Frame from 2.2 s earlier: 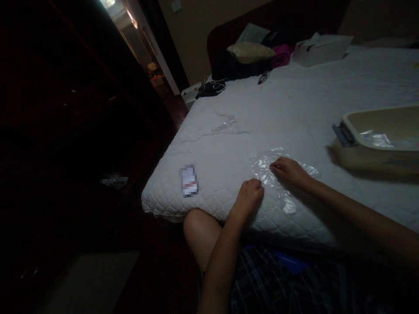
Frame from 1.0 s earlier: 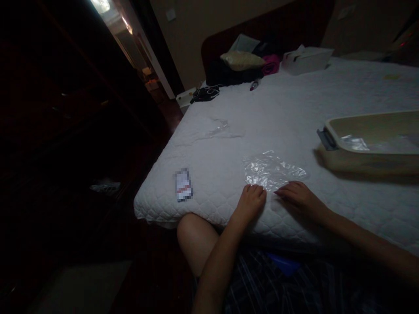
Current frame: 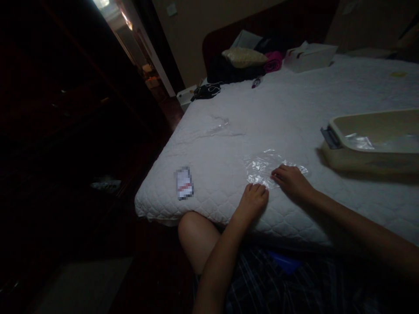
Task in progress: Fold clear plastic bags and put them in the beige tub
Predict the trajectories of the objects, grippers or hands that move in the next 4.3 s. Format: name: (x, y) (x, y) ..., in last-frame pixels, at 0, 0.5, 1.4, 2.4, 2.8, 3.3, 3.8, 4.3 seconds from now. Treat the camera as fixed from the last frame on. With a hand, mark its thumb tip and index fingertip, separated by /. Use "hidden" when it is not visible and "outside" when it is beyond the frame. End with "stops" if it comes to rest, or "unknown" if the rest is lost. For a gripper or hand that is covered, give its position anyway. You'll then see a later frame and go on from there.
left hand: (266, 197)/(267, 193) (265, 196)/(267, 192) (271, 202)/(268, 200) (274, 203)/(275, 193) (274, 204)/(275, 195) (274, 204)/(275, 194) (270, 199)/(268, 194) (267, 197)/(268, 191)
right hand: (272, 176)/(272, 177) (279, 174)/(275, 172) (299, 195)/(292, 190) (291, 190)/(287, 188) (277, 178)/(276, 176) (270, 180)/(266, 179) (269, 180)/(266, 180) (308, 179)/(302, 176)

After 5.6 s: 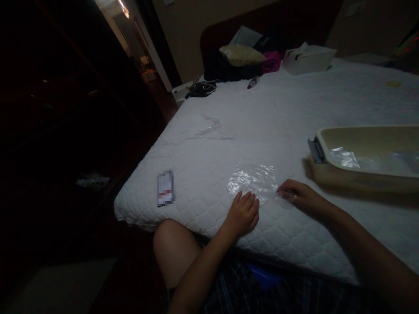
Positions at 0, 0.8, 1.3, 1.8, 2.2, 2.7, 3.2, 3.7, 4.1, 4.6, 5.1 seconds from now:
clear plastic bag: (256, 182) (251, 181) (252, 183) (252, 186) (253, 192) (253, 192) (254, 192) stops
left hand: (258, 213)/(260, 201) (258, 213)/(259, 200) (235, 196)/(236, 189) (230, 190)/(227, 187) (227, 187)/(227, 192) (230, 179)/(231, 183) (233, 177)/(232, 177) (233, 178)/(232, 177) (233, 179)/(232, 178) stops
right hand: (281, 193)/(279, 194) (270, 188)/(270, 184) (288, 184)/(285, 192) (275, 192)/(275, 189) (281, 181)/(282, 180) (265, 170)/(266, 174) (266, 171)/(265, 170) (265, 173)/(264, 172) (264, 174)/(263, 171) (266, 173)/(265, 172) (268, 172)/(265, 171)

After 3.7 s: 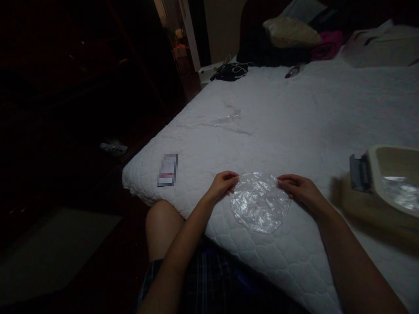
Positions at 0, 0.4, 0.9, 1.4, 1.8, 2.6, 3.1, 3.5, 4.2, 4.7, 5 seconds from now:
left hand: (239, 179)/(239, 177) (239, 179)/(238, 178) (240, 180)/(239, 179) (241, 181)/(239, 181) (236, 179)/(236, 176) (243, 205)/(247, 186) (231, 181)/(230, 191) (235, 189)/(233, 191) (238, 192)/(237, 187) (239, 190)/(237, 188) (236, 187)/(237, 187)
right hand: (279, 182)/(278, 180) (277, 183)/(277, 179) (280, 183)/(279, 180) (283, 183)/(279, 180) (297, 173)/(296, 168) (274, 200)/(270, 181) (288, 182)/(286, 194) (280, 192)/(280, 193) (282, 195)/(281, 193) (283, 196)/(281, 192) (366, 201)/(416, 188)

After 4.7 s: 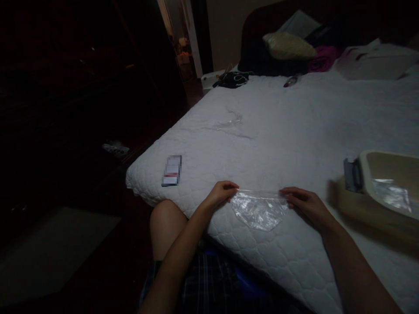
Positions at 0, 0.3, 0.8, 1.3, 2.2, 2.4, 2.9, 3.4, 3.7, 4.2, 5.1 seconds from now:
left hand: (242, 190)/(240, 189) (239, 187)/(239, 188) (242, 194)/(240, 187) (253, 215)/(253, 197) unknown
right hand: (283, 196)/(281, 192) (358, 200)/(400, 187) (262, 205)/(260, 188) (255, 214)/(256, 192) (282, 198)/(279, 192) (277, 202)/(273, 197) (292, 198)/(292, 193) (288, 208)/(288, 211) (285, 204)/(286, 204) (280, 200)/(284, 205) (279, 201)/(281, 202)

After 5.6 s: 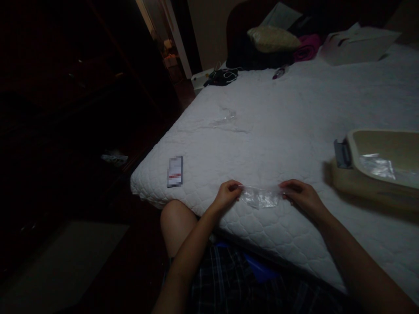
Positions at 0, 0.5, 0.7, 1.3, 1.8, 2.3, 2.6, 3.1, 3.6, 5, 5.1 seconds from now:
clear plastic bag: (263, 195) (269, 195) (271, 195) (271, 194) (265, 196) (261, 190) (260, 185) (259, 187) (261, 188) (256, 190) (257, 190)
left hand: (244, 189)/(242, 188) (241, 197)/(248, 194) (244, 198)/(249, 196) (246, 206)/(251, 197) (249, 214)/(253, 203) (248, 211)/(249, 197) (248, 204)/(251, 189) unknown
right hand: (280, 191)/(281, 187) (296, 195)/(285, 186) (303, 192)/(294, 176) (255, 218)/(254, 195) (263, 212)/(260, 192) (257, 207)/(257, 188) (253, 203)/(253, 184) (268, 196)/(266, 181) unknown

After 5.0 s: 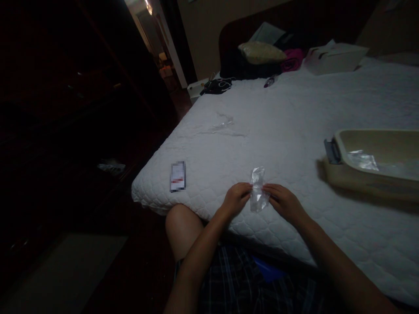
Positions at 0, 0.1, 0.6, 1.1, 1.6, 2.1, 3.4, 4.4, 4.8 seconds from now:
clear plastic bag: (258, 189) (259, 189) (261, 190) (260, 190) (261, 190) (260, 185) (258, 180) stops
left hand: (252, 194)/(254, 189) (253, 195)/(256, 191) (253, 193)/(254, 186) (255, 192)/(256, 190) (254, 193)/(256, 190) (254, 190)/(255, 190) (252, 184)/(253, 187) (250, 185)/(256, 179) (251, 188)/(257, 181)
right hand: (269, 196)/(260, 189) (269, 196)/(261, 186) (271, 198)/(263, 193) (269, 197)/(263, 193) (269, 196)/(264, 191) (267, 193)/(264, 193) (271, 190)/(266, 184) (261, 193)/(254, 181) (265, 192)/(258, 187)

